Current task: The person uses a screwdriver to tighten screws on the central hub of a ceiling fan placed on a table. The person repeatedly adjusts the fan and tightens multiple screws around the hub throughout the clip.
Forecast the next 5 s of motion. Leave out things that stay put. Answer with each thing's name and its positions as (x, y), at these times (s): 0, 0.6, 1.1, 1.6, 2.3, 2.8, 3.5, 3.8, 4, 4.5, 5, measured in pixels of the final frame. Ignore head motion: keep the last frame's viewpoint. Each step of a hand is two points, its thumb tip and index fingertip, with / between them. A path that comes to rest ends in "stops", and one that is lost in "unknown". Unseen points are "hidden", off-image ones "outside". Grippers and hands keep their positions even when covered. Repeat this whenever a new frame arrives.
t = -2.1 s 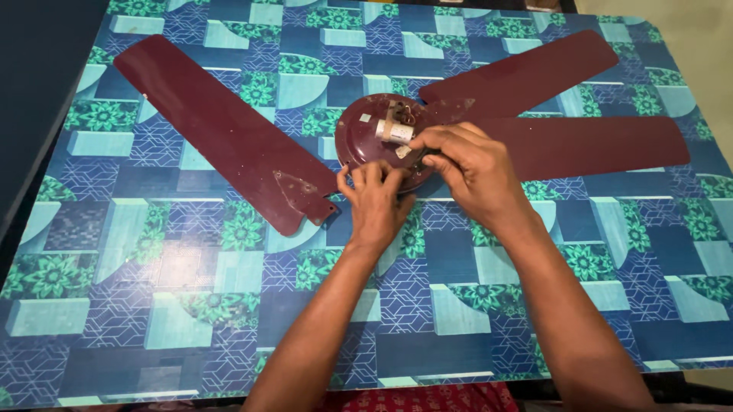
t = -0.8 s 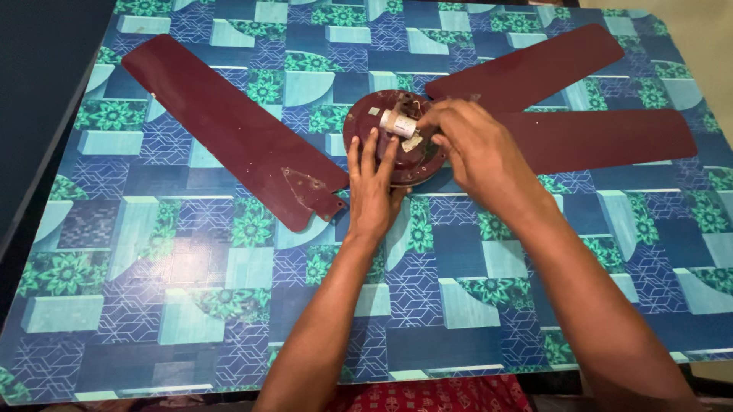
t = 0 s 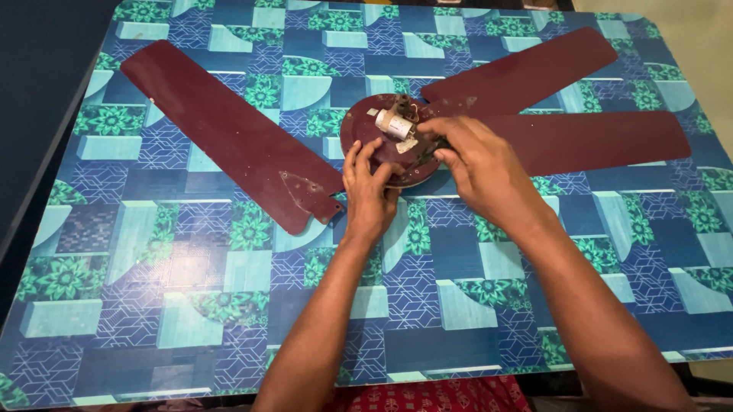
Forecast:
dark-handled screwdriver: (429, 149) (441, 149) (458, 147) (456, 147) (449, 151) stops
left hand: (396, 187)/(400, 171) (410, 189)/(400, 180) (411, 182)/(403, 178) (407, 182)/(407, 177) (415, 180)/(403, 177) (401, 184)/(398, 174) (413, 192)/(400, 174) (402, 187)/(396, 177) (402, 188)/(399, 179) (410, 183)/(399, 179) (412, 194)/(399, 175)
right hand: (437, 154)/(425, 126) (447, 149)/(439, 128) (464, 146)/(457, 126) (465, 150)/(458, 131) (453, 154)/(448, 134) (454, 153)/(447, 136) (458, 155)/(453, 135) (458, 155)/(454, 136) (459, 155)/(452, 136) stops

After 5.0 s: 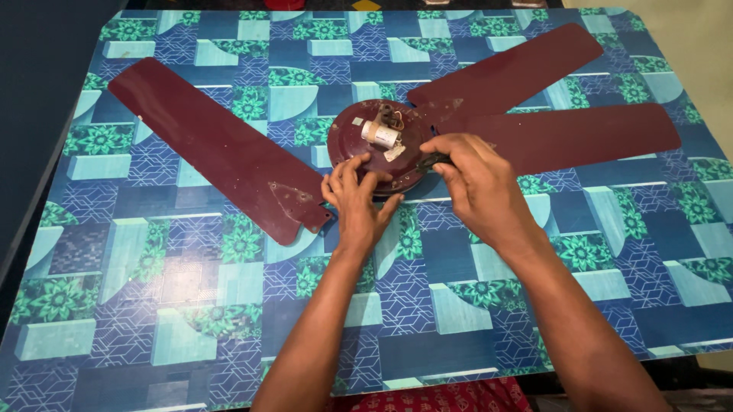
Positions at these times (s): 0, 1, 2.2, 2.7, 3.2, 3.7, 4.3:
dark-handled screwdriver: (431, 160) (421, 164) (410, 155) stops
right hand: (435, 162)/(428, 144) (428, 168)/(416, 150) (405, 163)/(410, 139) (414, 159)/(400, 130) (407, 156)/(407, 131) (409, 167)/(399, 134) (405, 162)/(399, 137)

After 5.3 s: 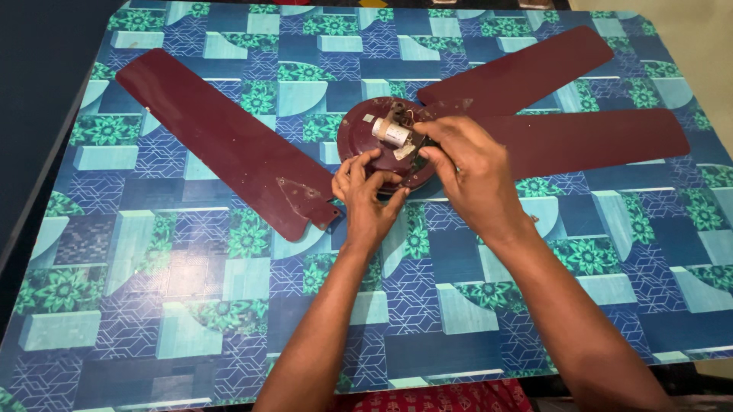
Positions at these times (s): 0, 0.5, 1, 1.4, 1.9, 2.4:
right hand: (422, 149)/(420, 123) (428, 151)/(418, 124) (417, 150)/(418, 124) (410, 147)/(428, 131) (410, 154)/(409, 123) (404, 155)/(430, 134)

